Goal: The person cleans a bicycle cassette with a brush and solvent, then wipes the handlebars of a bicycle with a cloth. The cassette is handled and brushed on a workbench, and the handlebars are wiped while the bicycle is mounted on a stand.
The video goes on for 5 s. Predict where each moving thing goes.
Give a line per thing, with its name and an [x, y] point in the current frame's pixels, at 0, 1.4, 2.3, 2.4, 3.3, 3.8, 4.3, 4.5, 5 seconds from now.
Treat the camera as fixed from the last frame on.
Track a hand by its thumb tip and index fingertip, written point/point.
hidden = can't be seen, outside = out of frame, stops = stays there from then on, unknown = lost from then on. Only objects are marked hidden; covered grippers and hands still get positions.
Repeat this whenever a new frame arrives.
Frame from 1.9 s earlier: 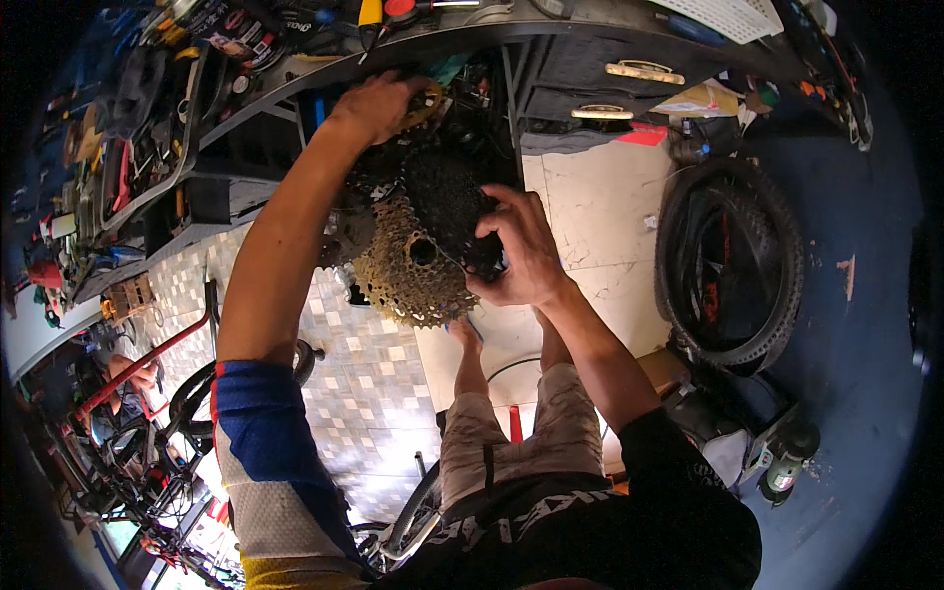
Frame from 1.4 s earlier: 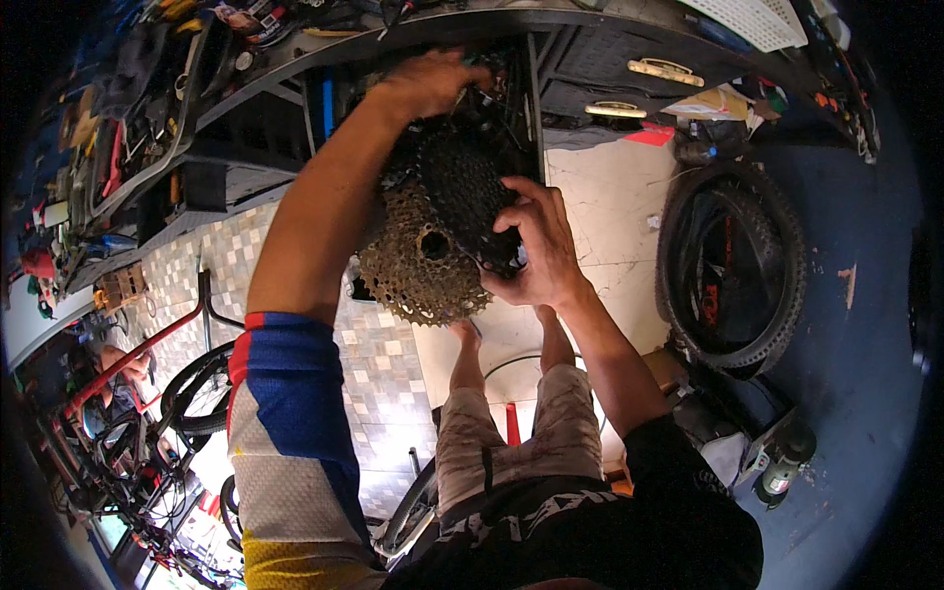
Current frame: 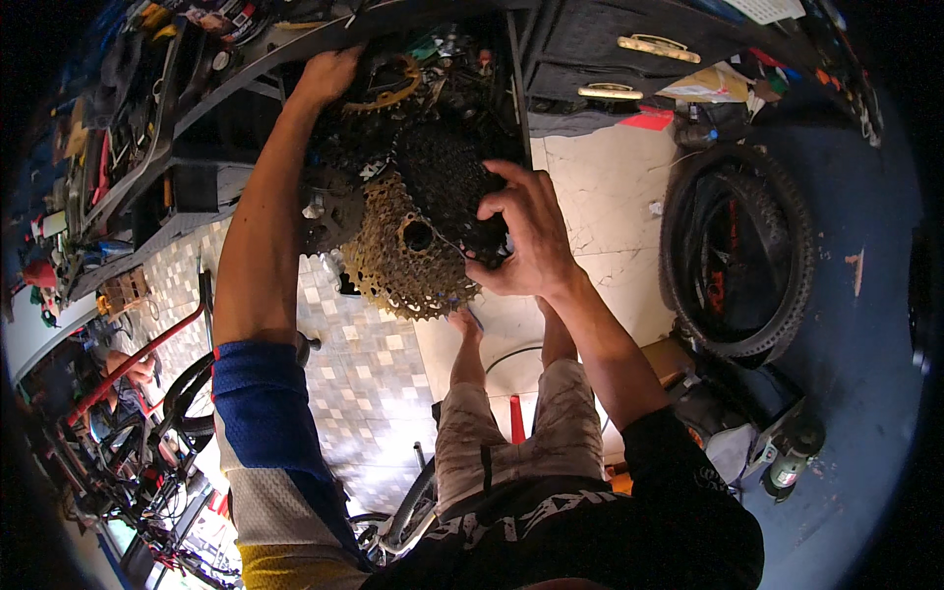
black cassette: [447, 187] [466, 180] [470, 171] [467, 175] [463, 188] [466, 189] [452, 186] [461, 183] [353, 122]
long green packet: hidden [456, 80] [445, 73] [447, 85] [448, 90] [449, 89] [361, 62] [385, 85] [395, 50]
left hand: [368, 44]/[356, 44] [406, 107]/[437, 66] [406, 115]/[402, 70] [401, 124]/[394, 86] [398, 133]/[397, 82] [402, 136]/[397, 81] [382, 84]/[343, 56] [361, 140]/[324, 85] [307, 203]/[308, 204]
right hand: [475, 254]/[489, 214] [487, 247]/[496, 210] [490, 249]/[501, 210] [487, 247]/[500, 212] [483, 256]/[497, 213] [479, 252]/[495, 211] [473, 255]/[489, 210] [472, 245]/[492, 203] [373, 186]/[377, 127]

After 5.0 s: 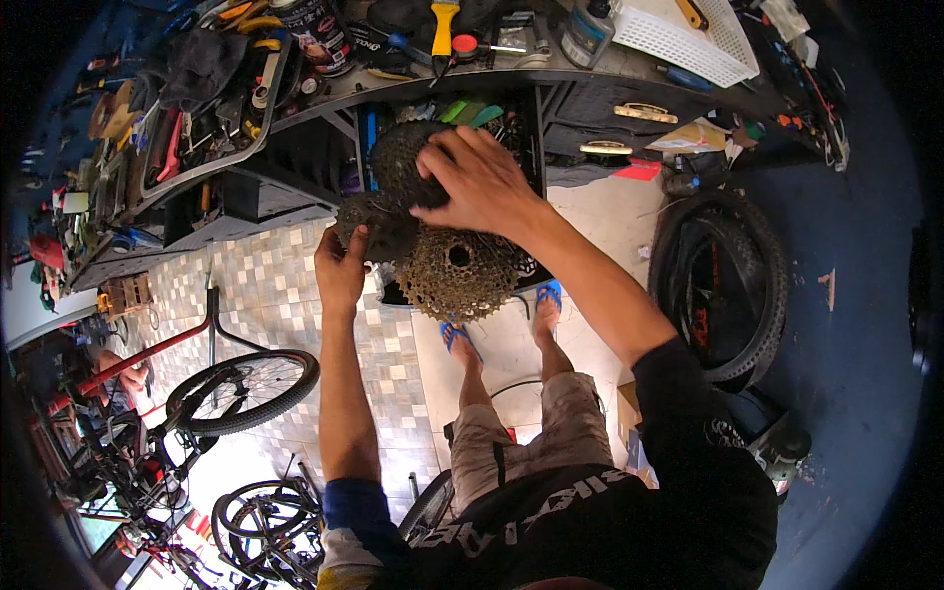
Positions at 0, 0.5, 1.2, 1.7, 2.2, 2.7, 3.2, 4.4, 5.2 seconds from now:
black cassette: [411, 162] [427, 135] hidden hidden hidden hidden hidden hidden hidden
large rusty cassette: [457, 265] [455, 261] [458, 259] [458, 259] [458, 259] [458, 259] [458, 259] [459, 259] [469, 144]
small grey cassette: [376, 227] [376, 228] [385, 231] [385, 231] [378, 227] [376, 230] [380, 226] [326, 237] [341, 278]
long green packet: [454, 112] [447, 114] [436, 118] [385, 135] stops
silver brake rotor: hidden hidden [549, 219] [483, 185] [470, 132] hidden hidden hidden hidden
dark sprocket ring: hidden hidden hidden hidden hidden [536, 186] [469, 141] hidden hidden
left hand: [364, 223]/[359, 226] [363, 228]/[343, 230] [412, 134]/[403, 126] [370, 177]/[348, 153] [361, 242]/[352, 241] [372, 253]/[358, 259] [424, 299]/[416, 298] [303, 258]/[308, 270] [315, 305]/[320, 311]
right hand: [428, 213]/[437, 168] [483, 244]/[506, 215] [542, 228]/[540, 218] [545, 169]/[524, 166] [502, 115]/[494, 119] [545, 197]/[544, 196] [511, 144]/[497, 141] [453, 282]/[464, 263] [467, 147]/[481, 141]

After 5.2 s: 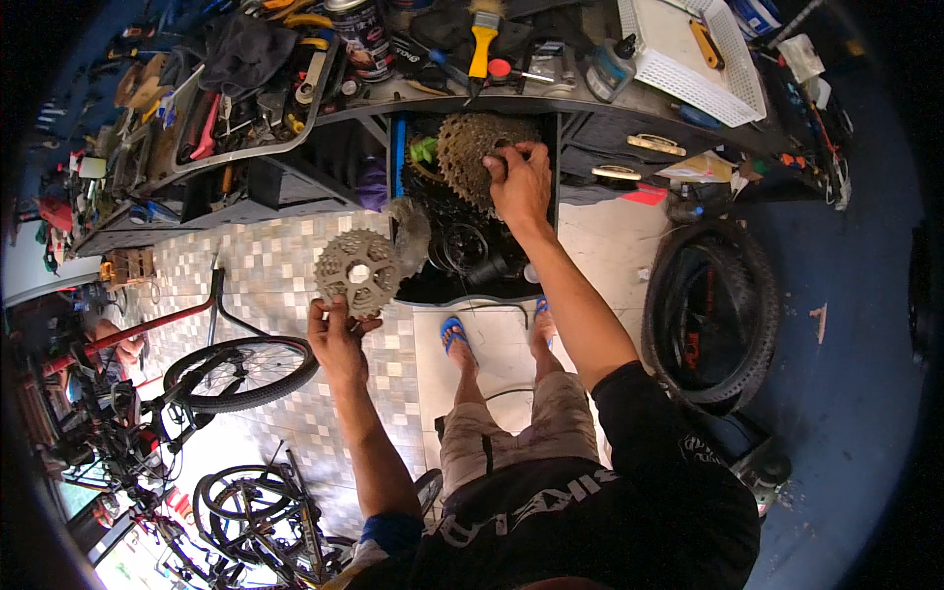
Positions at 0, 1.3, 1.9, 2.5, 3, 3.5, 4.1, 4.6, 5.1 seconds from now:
small grey cassette: [358, 273] [526, 230] [526, 230] [526, 230] [526, 230] hidden hidden hidden hidden
black drawer: [475, 211] [475, 211] [475, 211] [476, 211] [468, 195] [485, 132] [473, 129] stops
left hand: [335, 296]/[338, 303] [468, 256]/[433, 231] [388, 246]/[381, 244] [399, 301]/[425, 297] [373, 273]/[406, 260] [354, 127]/[407, 119] [530, 276]/[534, 285] [637, 238]/[665, 243] [605, 262]/[656, 273]
right hand: [487, 162]/[500, 158] [546, 275]/[553, 263] [555, 261]/[577, 243] [582, 258]/[531, 263] [592, 222]/[533, 233] [597, 131]/[535, 129] [639, 315]/[613, 307] [642, 272]/[655, 228] [627, 247]/[643, 218]

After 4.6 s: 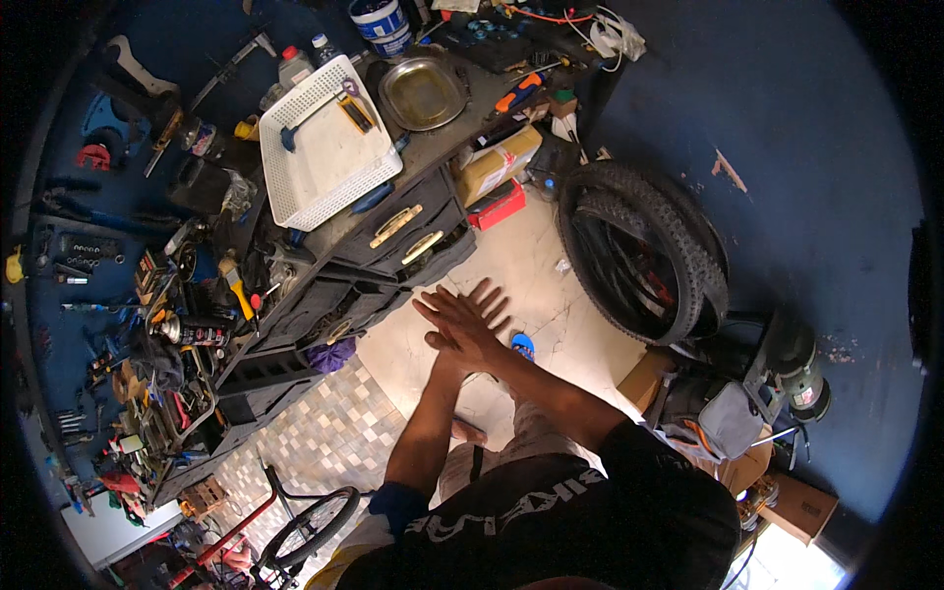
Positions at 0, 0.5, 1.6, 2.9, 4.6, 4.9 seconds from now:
short black cable: [468, 376] [468, 376] [468, 376] [468, 376] [472, 298] [341, 329]
left hand: [428, 309]/[465, 284] [369, 376]/[432, 340] [330, 523]/[354, 481] [487, 355]/[480, 369] [465, 348]/[461, 337] [348, 336]/[353, 328]
right hand: [423, 348]/[416, 304] [453, 305]/[448, 272] [399, 449]/[388, 420] [575, 347]/[578, 338] [517, 291]/[516, 289] [336, 324]/[337, 313]

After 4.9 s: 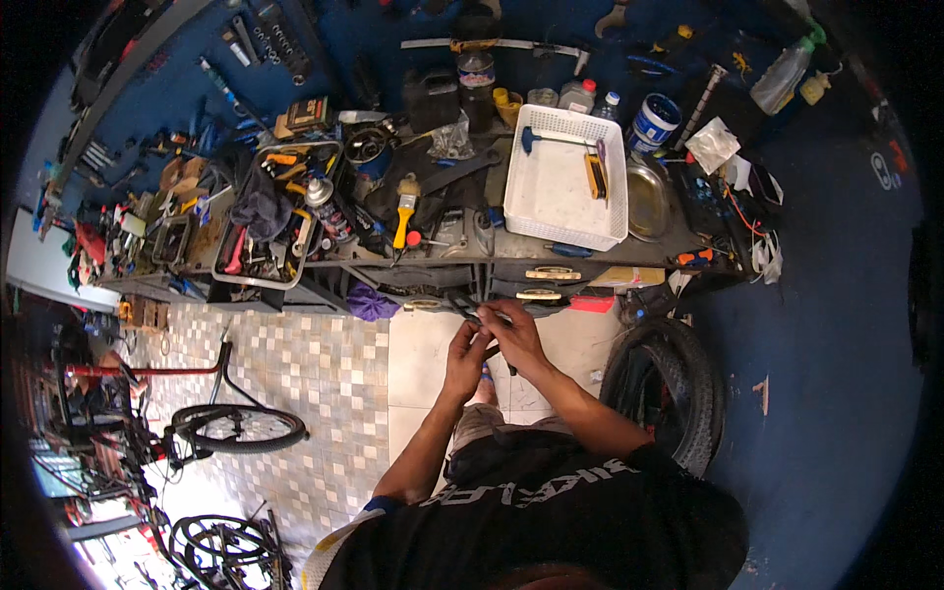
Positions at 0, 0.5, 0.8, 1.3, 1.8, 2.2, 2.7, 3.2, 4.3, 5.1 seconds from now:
short black cable: [472, 316] [371, 132] [368, 138] hidden hidden hidden hidden hidden hidden hidden
left hand: [486, 330]/[490, 326] [393, 150]/[384, 142] [435, 146]/[413, 130] [570, 219]/[556, 208] [635, 215]/[627, 204] [663, 219]/[657, 209] [652, 231]/[645, 223] [641, 237]/[631, 219] [638, 236]/[630, 225] [624, 252]/[621, 236]
right hand: [484, 314]/[484, 305] [543, 289]/[552, 263] [656, 263]/[666, 246] [753, 195]/[767, 188] [760, 216]/[784, 203] [755, 233]/[779, 219] [756, 221]/[777, 208] [761, 212]/[781, 200] [754, 202]/[770, 177] [718, 210]/[711, 204]

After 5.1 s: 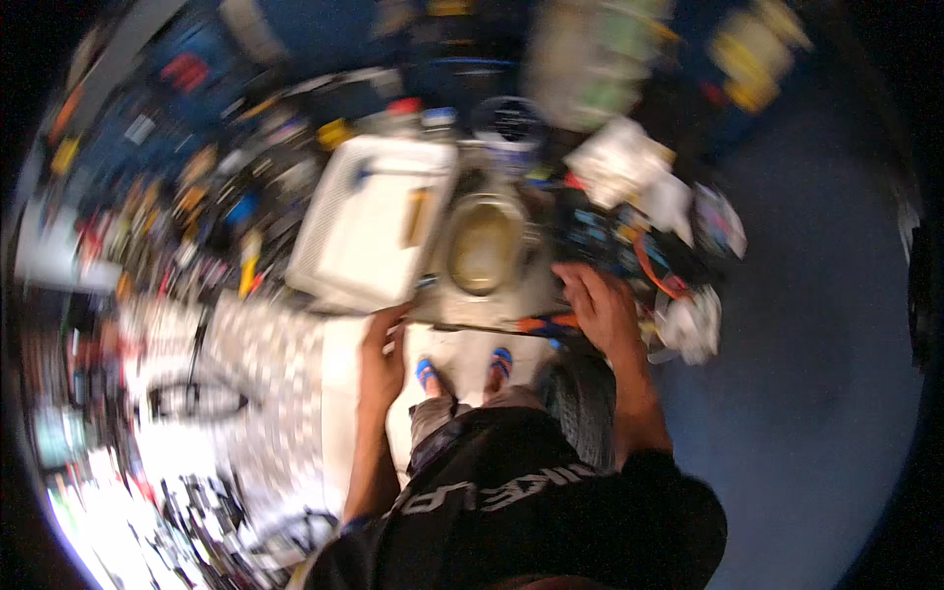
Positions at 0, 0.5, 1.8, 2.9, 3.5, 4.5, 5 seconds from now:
blue-handled screwdriver: hidden hidden hidden [269, 241] [263, 255] [179, 283] [163, 332]
black hex key set: hidden hidden hidden hidden [246, 273] [169, 309] [155, 350]
left hand: [402, 325]/[407, 305] [287, 409]/[337, 389] [225, 438]/[221, 434] [216, 358]/[217, 344] [244, 283]/[252, 271] [164, 318]/[170, 314] [151, 357]/[156, 351]
right hand: [573, 278]/[566, 267] [331, 359]/[365, 358] [202, 421]/[218, 450] [264, 235]/[267, 230] [251, 258]/[258, 256] [174, 297]/[171, 285] [158, 347]/[156, 335]

